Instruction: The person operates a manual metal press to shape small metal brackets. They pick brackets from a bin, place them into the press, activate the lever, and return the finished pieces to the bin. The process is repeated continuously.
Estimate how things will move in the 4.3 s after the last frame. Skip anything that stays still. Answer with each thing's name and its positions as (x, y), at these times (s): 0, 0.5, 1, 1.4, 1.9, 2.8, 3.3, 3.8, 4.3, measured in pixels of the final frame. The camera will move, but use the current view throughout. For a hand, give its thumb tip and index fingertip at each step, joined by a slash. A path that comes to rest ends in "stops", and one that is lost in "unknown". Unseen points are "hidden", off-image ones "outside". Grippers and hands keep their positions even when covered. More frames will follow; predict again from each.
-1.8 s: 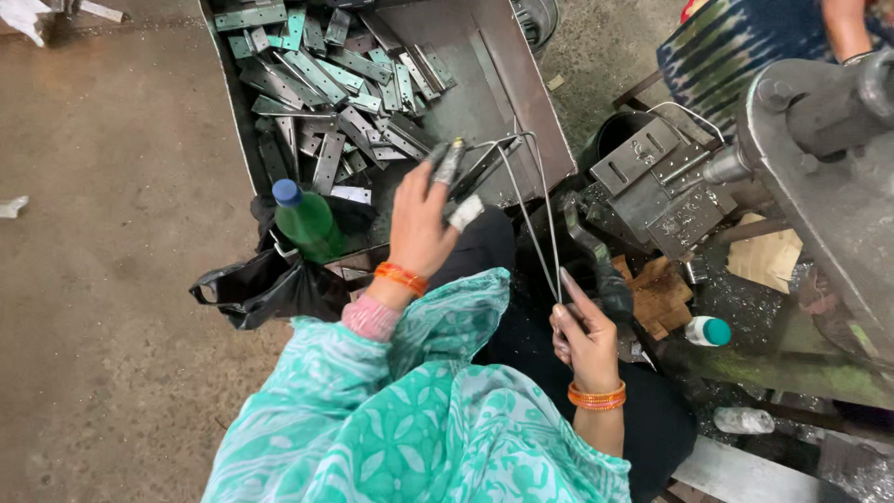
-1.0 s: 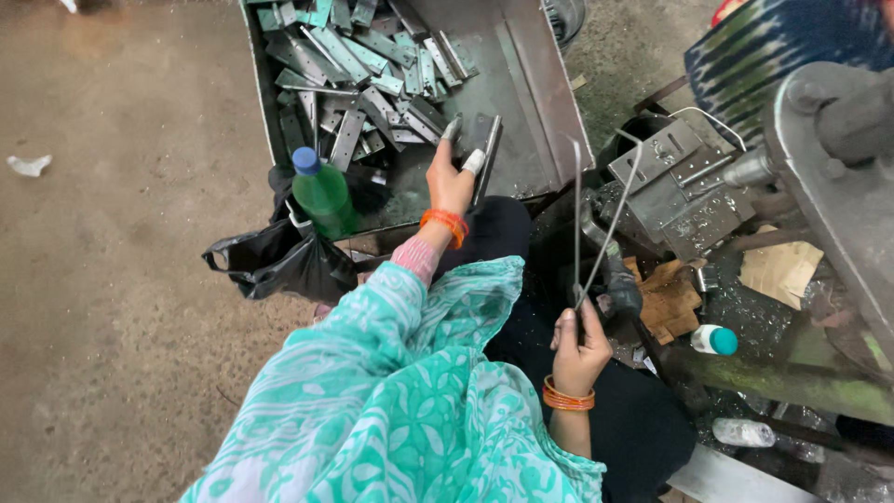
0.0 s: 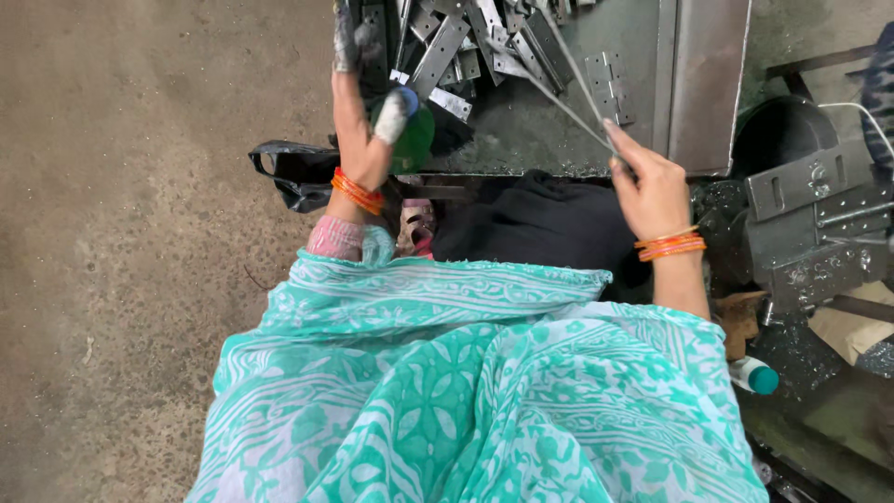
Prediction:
bent wire hook tool: (566, 84) (426, 75) (431, 65) (506, 62) (500, 17) outside (534, 55) outside outside
left hand: (392, 97)/(342, 42) (361, 101)/(334, 80) (364, 102)/(337, 79) (361, 105)/(336, 80) (364, 100)/(340, 78) (368, 101)/(347, 82) (366, 102)/(344, 80) (374, 98)/(352, 75) (377, 100)/(355, 79)
right hand: (615, 162)/(611, 120) (508, 120)/(481, 87) (512, 117)/(478, 80) (598, 118)/(567, 78) (572, 79)/(544, 33) (527, 70)/(494, 30) (616, 121)/(594, 81) (620, 75)/(611, 25) (568, 72)/(540, 25)

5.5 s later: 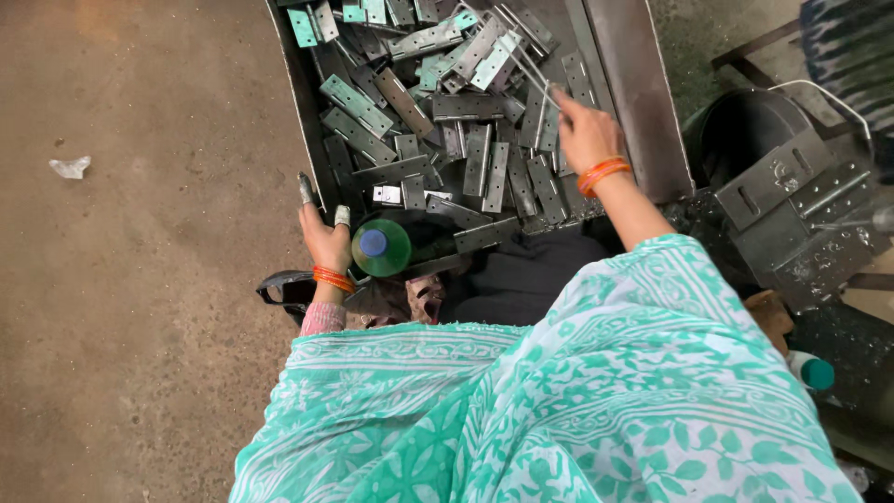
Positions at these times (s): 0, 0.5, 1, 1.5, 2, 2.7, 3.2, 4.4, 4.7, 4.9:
bent wire hook tool: (520, 61) (432, 52) (513, 109) (542, 108) (664, 92) (684, 27) hidden (708, 116) stops
left hand: (341, 210)/(318, 201) (339, 216)/(315, 203) (342, 209)/(316, 196) (343, 206)/(319, 198) (347, 181)/(323, 174) (245, 240)/(222, 208) (473, 228)/(473, 196) (475, 178)/(483, 159) (481, 178)/(486, 159) (489, 183)/(488, 163)
right hand: (563, 116)/(554, 88) (504, 119)/(482, 86) (584, 155)/(550, 128) (614, 155)/(582, 125) (678, 173)/(685, 133) (682, 112)/(696, 71) (695, 152)/(707, 128) (682, 326)/(709, 300) stops

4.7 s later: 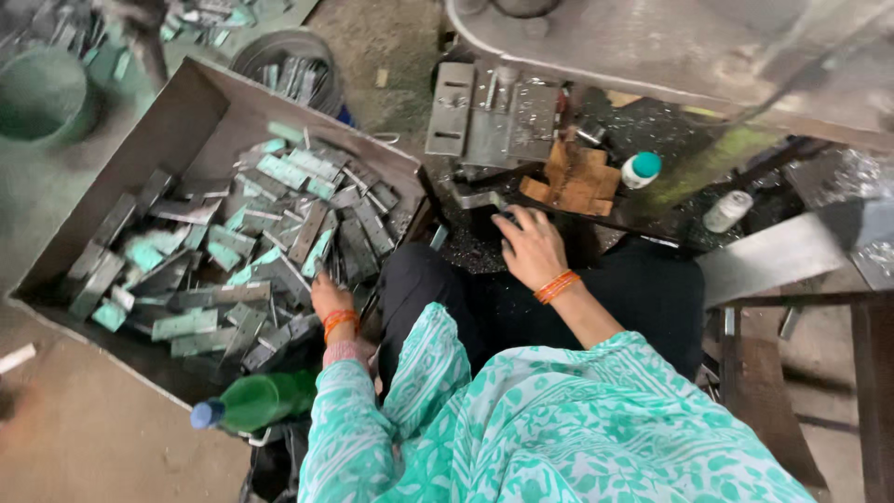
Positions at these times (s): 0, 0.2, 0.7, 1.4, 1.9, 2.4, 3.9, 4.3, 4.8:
steel hinge bracket: hidden (325, 257) (321, 229) (503, 158) (496, 135) (491, 149) (509, 121) (515, 99) (516, 92)
metal press lever with black grip: (496, 203) (499, 202) (504, 207) (508, 207) (505, 202) (506, 201) (518, 241) (515, 224) (515, 216)
left hand: (336, 285)/(326, 272) (340, 285)/(324, 275) (327, 239)/(305, 225) (503, 184)/(511, 168) (489, 181)/(489, 151) (493, 197)/(483, 160) (503, 151)/(498, 144) (511, 137)/(507, 131) (507, 141)/(503, 128)
right hand: (506, 245)/(497, 219) (508, 245)/(499, 217) (505, 255)/(500, 222) (510, 251)/(501, 222) (515, 244)/(506, 220) (515, 245)/(511, 212) (518, 288)/(528, 240) (522, 266)/(530, 228) (522, 259)/(528, 221)

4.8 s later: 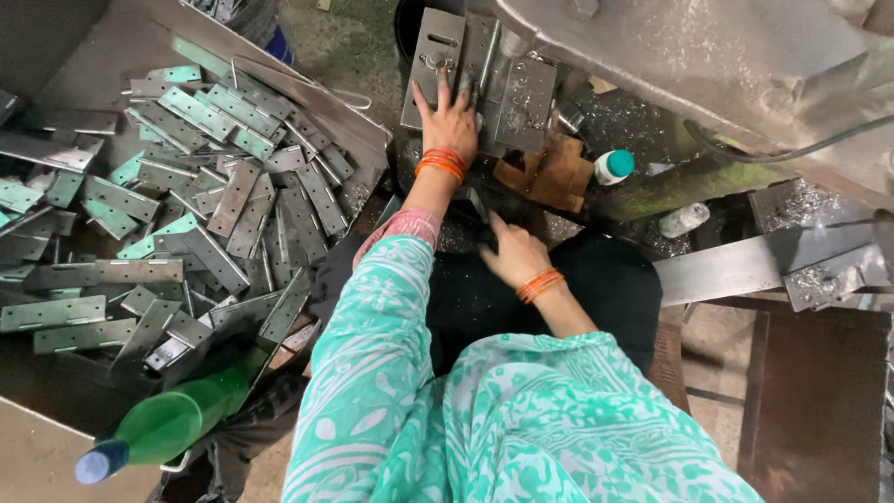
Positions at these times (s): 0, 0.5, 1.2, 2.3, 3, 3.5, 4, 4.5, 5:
steel hinge bracket: (486, 63) (487, 53) (473, 115) (480, 134) (485, 99) (481, 80) (484, 68) (490, 51) (484, 79)
metal press lever with black grip: (478, 207) (480, 228) (480, 210) (492, 226) (485, 233) (476, 226) (478, 219) (479, 205) (472, 233)
left hand: (473, 119)/(469, 102) (480, 96)/(473, 80) (461, 163)/(453, 152) (441, 127)/(433, 92) (462, 146)/(470, 126) (472, 124)/(467, 113) (481, 106)/(474, 101) (482, 104)/(476, 82) (482, 106)/(476, 86)
right hand: (483, 254)/(491, 212) (480, 281)/(489, 235) (486, 250)/(490, 212) (496, 186)/(494, 165) (482, 277)/(496, 229) (477, 274)/(487, 232) (487, 268)/(488, 231) (490, 251)/(490, 222) (471, 268)/(475, 242)

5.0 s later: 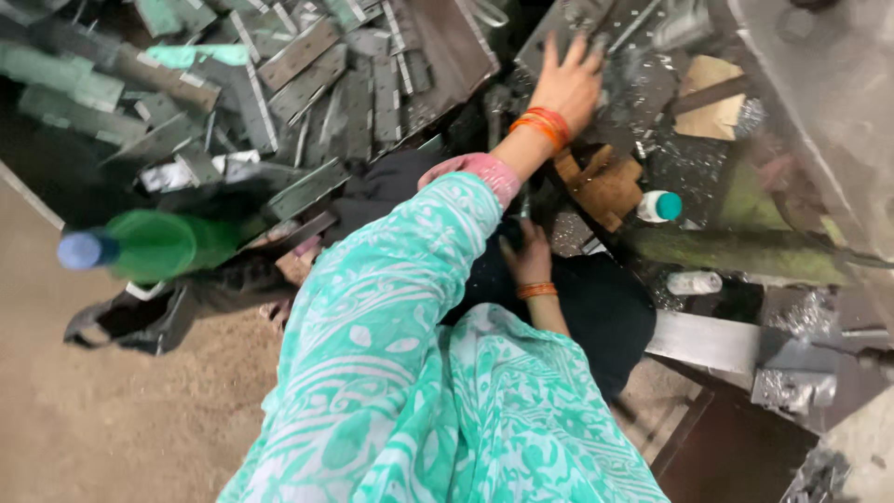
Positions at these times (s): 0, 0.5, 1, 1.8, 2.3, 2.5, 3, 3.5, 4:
steel hinge bracket: (609, 67) (319, 161) hidden hidden hidden hidden hidden hidden hidden
steel hinge bracket: hidden hidden hidden (354, 127) (361, 125) (362, 121) (454, 51) (584, 96) (588, 94)
metal press lever with black grip: (520, 207) (520, 191) (521, 190) (522, 190) (525, 187) (528, 187) (539, 187) (545, 190) (552, 190)
left hand: (594, 91)/(597, 70) (327, 176)/(330, 162) (314, 198)/(316, 180) (335, 146)/(334, 124) (336, 147)/(339, 128) (344, 154)/(349, 129) (459, 82)/(442, 32) (562, 135)/(582, 125) (574, 166)/(579, 113)
right hand: (502, 239)/(517, 216) (530, 217)/(531, 199) (531, 220)/(535, 200) (528, 221)/(534, 199) (528, 220)/(536, 200) (528, 218)/(536, 198) (531, 223)/(540, 202) (533, 228)/(544, 199) (535, 223)/(557, 196)

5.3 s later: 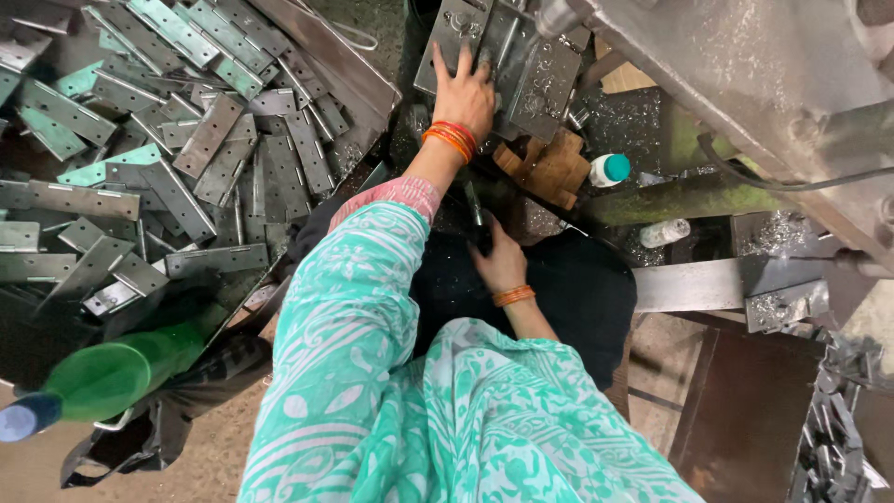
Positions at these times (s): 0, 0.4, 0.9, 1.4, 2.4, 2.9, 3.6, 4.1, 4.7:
steel hinge bracket: (503, 56) (509, 40) (512, 32) (517, 23) (495, 81) (504, 101) (496, 85) (504, 69) (506, 42)
metal press lever with black grip: (474, 207) (479, 189) (472, 201) (472, 207) (485, 189) (491, 191) (491, 191) (477, 212) (478, 201)
left hand: (491, 93)/(481, 84) (488, 80)/(485, 67) (495, 84)/(491, 70) (505, 59)/(497, 43) (477, 127)/(470, 114) (485, 96)/(476, 81) (482, 146)/(472, 103) (484, 131)/(482, 97) (490, 87)/(484, 77)
right hand: (468, 241)/(487, 205) (479, 234)/(499, 190) (464, 247)/(483, 200) (463, 248)/(473, 215) (482, 228)/(491, 203) (532, 145)/(549, 120) (509, 157)/(513, 130) (469, 260)/(488, 217) (475, 248)/(486, 211)

